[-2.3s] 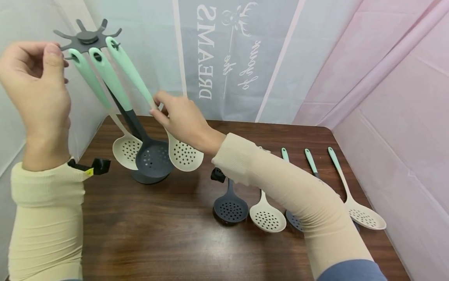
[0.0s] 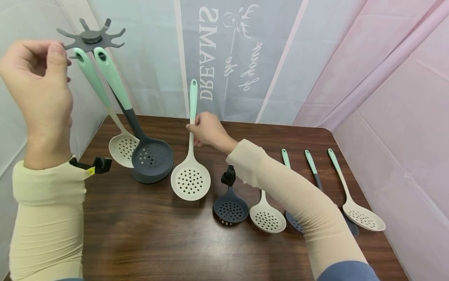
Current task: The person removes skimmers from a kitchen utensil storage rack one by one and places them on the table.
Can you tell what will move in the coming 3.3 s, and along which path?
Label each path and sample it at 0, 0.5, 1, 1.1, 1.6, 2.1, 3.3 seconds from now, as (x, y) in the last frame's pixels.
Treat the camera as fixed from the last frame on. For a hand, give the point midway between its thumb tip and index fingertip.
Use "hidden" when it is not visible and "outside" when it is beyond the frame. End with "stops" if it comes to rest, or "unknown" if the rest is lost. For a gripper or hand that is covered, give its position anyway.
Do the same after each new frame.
cream skimmer with mint handle: (192, 143) (193, 165) (194, 177) (195, 178) (195, 183) stops
right hand: (191, 131) (193, 153) (194, 166) (195, 168) (195, 173) (199, 172) unknown

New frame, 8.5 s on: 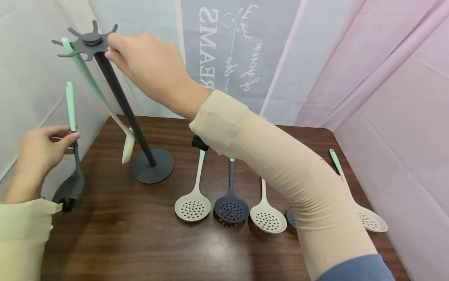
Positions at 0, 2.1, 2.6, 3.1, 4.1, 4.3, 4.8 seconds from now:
dark gray skimmer with mint handle: (75, 142) (91, 168) stops
left hand: (74, 131) (95, 164) unknown

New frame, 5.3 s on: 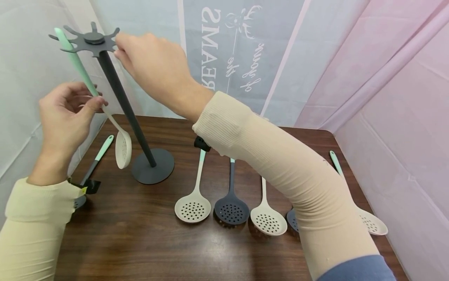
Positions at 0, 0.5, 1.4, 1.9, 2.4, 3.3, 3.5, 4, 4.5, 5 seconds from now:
cream skimmer with mint handle: (102, 105) (98, 105) (84, 101) (67, 100) (50, 100) (68, 143) (77, 150) (99, 166) (113, 174) (119, 177)
left hand: (100, 93) (96, 91) (83, 88) (63, 86) (42, 75) (70, 111) (82, 119) (109, 138) (121, 151) (126, 157)

